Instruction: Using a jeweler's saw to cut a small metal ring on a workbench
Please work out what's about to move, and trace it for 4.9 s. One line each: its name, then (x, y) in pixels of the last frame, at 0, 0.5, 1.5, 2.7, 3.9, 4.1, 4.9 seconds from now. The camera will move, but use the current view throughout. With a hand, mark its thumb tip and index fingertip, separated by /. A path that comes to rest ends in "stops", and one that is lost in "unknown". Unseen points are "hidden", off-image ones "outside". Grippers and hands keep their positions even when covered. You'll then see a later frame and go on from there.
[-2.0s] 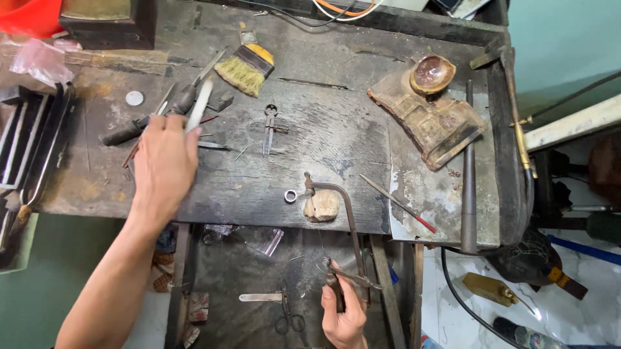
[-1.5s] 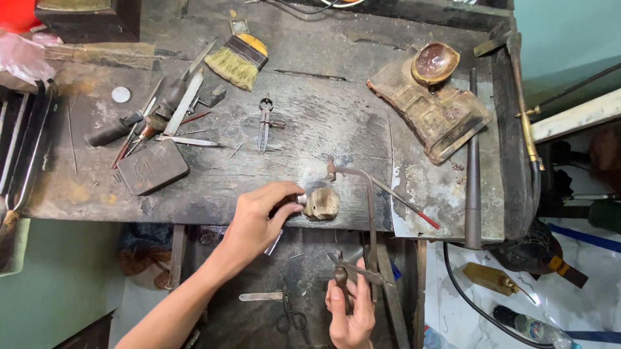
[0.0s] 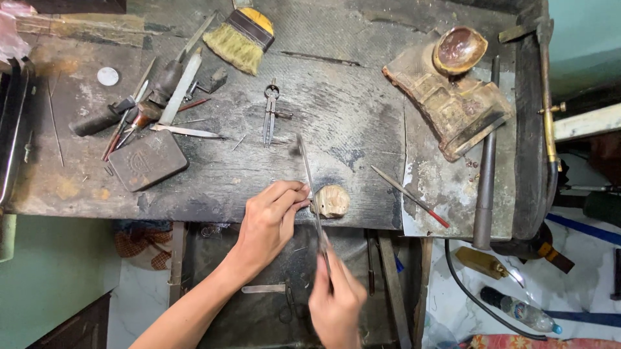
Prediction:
jeweler's saw: (314, 211) (315, 211) (315, 201) (317, 212) (323, 229) (317, 213) (319, 214)
right hand: (318, 261)/(325, 244) (320, 265)/(321, 245) (318, 254)/(320, 236) (324, 265)/(325, 250) (331, 284)/(334, 268) (323, 266)/(322, 246) (327, 267)/(328, 244)

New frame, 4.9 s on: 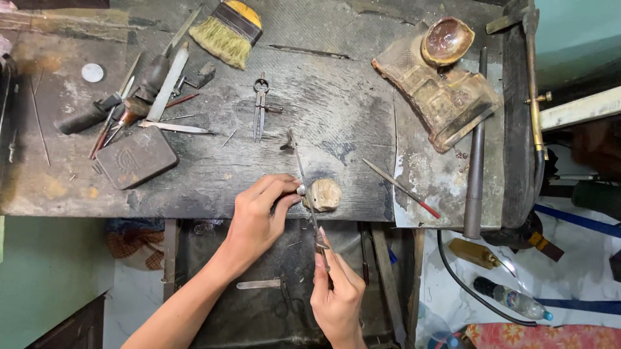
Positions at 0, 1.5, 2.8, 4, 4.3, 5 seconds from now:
jeweler's saw: (310, 207) (307, 217) (315, 217) (308, 199) (307, 199) (304, 189)
right hand: (319, 259)/(320, 237) (317, 269)/(318, 241) (325, 275)/(326, 250) (316, 252)/(320, 230) (315, 252)/(318, 231) (312, 240)/(314, 219)

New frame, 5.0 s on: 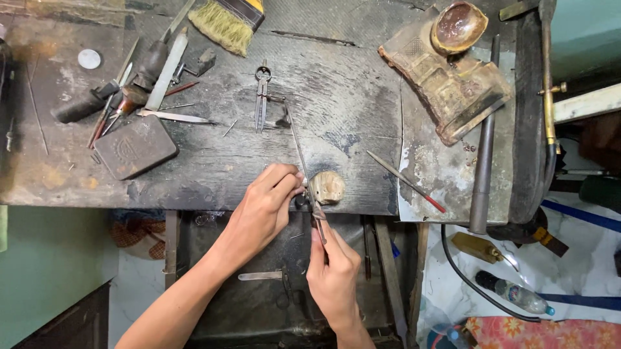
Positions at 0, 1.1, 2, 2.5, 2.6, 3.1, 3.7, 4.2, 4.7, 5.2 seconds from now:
jeweler's saw: (307, 182) (317, 211) (319, 216) (307, 180) (310, 193) (319, 218) (311, 195) (315, 204) (311, 198) (319, 221)
right hand: (314, 234)/(317, 213) (325, 266)/(326, 245) (329, 273)/(325, 259) (314, 236)/(316, 218) (315, 249)/(315, 227) (326, 273)/(322, 263) (316, 251)/(319, 226) (322, 257)/(325, 235) (320, 252)/(322, 230) (328, 277)/(327, 264)

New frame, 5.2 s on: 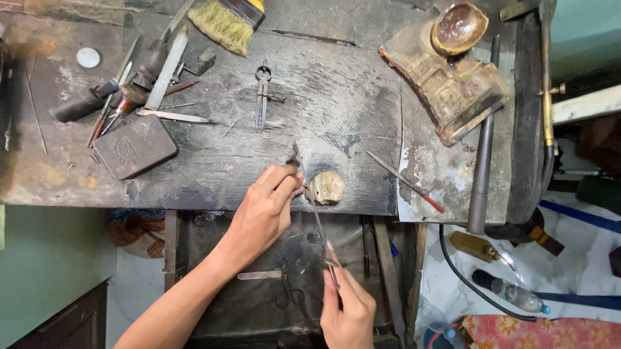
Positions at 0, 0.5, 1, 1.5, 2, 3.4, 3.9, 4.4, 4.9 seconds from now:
jeweler's saw: (318, 221) (308, 190) (313, 209) (312, 198) (320, 205) (308, 182) (315, 213) (310, 196) (310, 205)
right hand: (327, 277)/(326, 264) (316, 240)/(318, 221) (321, 264)/(323, 236) (318, 252)/(320, 233) (324, 264)/(325, 243) (313, 235)/(314, 216) (323, 273)/(323, 250) (316, 248)/(316, 228) (313, 257)/(321, 230)

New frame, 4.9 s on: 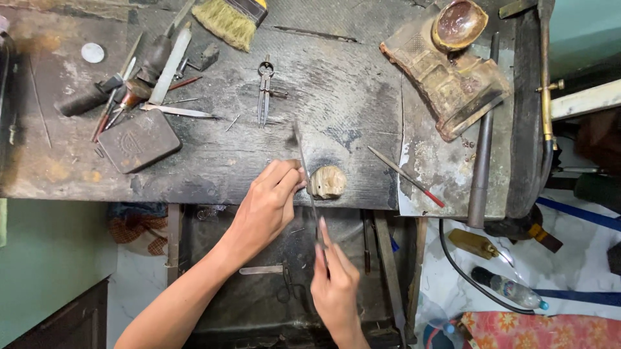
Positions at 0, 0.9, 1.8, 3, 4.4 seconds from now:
jeweler's saw: (311, 199) (315, 189) (343, 200) (363, 203) (329, 215)
white wax candle stick: (171, 64) (171, 64) (171, 64) (171, 64) (289, 219)
left hand: (296, 178)/(297, 187) (296, 176)/(299, 182) (301, 187)/(299, 169) (175, 105)/(163, 89) (284, 224)/(301, 205)
right hand: (315, 250)/(322, 223) (315, 242)/(316, 226) (339, 251)/(348, 233) (343, 260)/(353, 243) (323, 272)/(331, 253)

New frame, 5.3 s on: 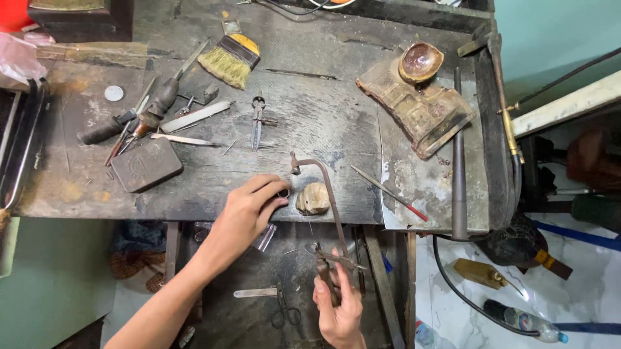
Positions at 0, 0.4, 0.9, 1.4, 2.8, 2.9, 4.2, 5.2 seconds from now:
jeweler's saw: (335, 219) (329, 216) (310, 208) (308, 205) (305, 221) (308, 224) (300, 200) (299, 197)
small silver ring: (283, 192) (292, 192) stops
right hand: (320, 284)/(334, 256) (316, 282)/(312, 272) (312, 259)/(313, 243) (312, 255)/(312, 241) (310, 269)/(314, 253) (314, 274)/(315, 265) (305, 248)/(307, 232) (306, 246)/(305, 228)

